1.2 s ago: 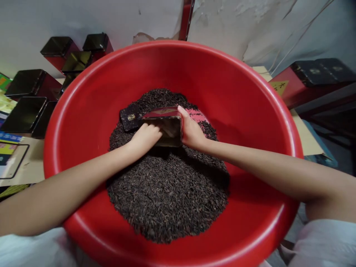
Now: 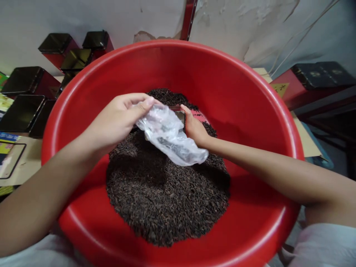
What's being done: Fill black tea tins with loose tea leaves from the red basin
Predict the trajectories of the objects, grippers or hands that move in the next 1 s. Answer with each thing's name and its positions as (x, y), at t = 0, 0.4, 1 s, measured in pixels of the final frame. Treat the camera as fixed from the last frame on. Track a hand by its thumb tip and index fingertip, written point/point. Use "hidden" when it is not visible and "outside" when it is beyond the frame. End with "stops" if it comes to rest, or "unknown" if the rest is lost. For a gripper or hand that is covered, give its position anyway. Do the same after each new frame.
red and black rectangular tea tin: (177, 119) (167, 122) (168, 127)
translucent plastic liner bag: (170, 135) (162, 107) (186, 130)
right hand: (176, 130)/(179, 106) (176, 132)/(180, 102) (189, 128)/(187, 116)

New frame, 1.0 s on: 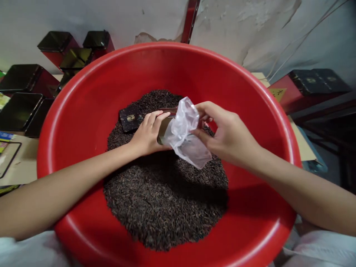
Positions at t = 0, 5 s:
red and black rectangular tea tin: (168, 129) (165, 119)
translucent plastic liner bag: (186, 133) (179, 122)
left hand: (172, 144)/(170, 115) (154, 119)/(155, 97)
right hand: (190, 132)/(188, 119) (159, 226)/(150, 191)

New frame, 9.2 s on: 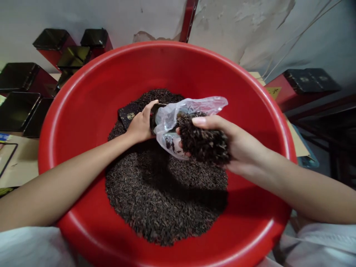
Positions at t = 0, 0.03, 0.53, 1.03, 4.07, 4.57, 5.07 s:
red and black rectangular tea tin: (159, 119) (159, 119) (158, 117) (164, 110) hidden (168, 113) (168, 112)
translucent plastic liner bag: (179, 122) (179, 122) (188, 113) (180, 93) hidden (186, 99) (182, 98)
left hand: (160, 127)/(159, 101) (160, 128)/(160, 102) (162, 130)/(156, 98) (165, 130)/(149, 96) unknown

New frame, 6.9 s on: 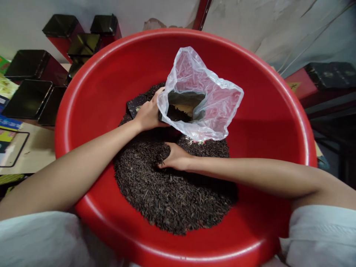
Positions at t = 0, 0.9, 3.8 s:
red and black rectangular tea tin: (179, 108) (173, 116) (172, 115)
translucent plastic liner bag: (199, 96) (194, 105) (197, 127)
handful of dark tea leaves: (160, 154) (227, 122) (223, 93)
right hand: (156, 168)/(155, 151) (205, 140)/(197, 128) (198, 108)/(207, 88)

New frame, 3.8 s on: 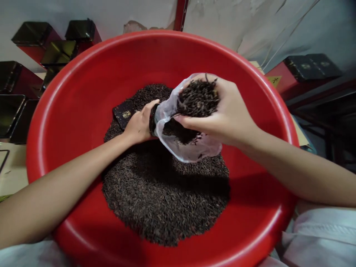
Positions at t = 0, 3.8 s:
red and black rectangular tea tin: (158, 120) (165, 109)
translucent plastic liner bag: (185, 130) (178, 80)
left hand: (161, 129)/(160, 102) (164, 130)/(150, 101)
right hand: (176, 116)/(182, 94) (160, 205)/(156, 157)

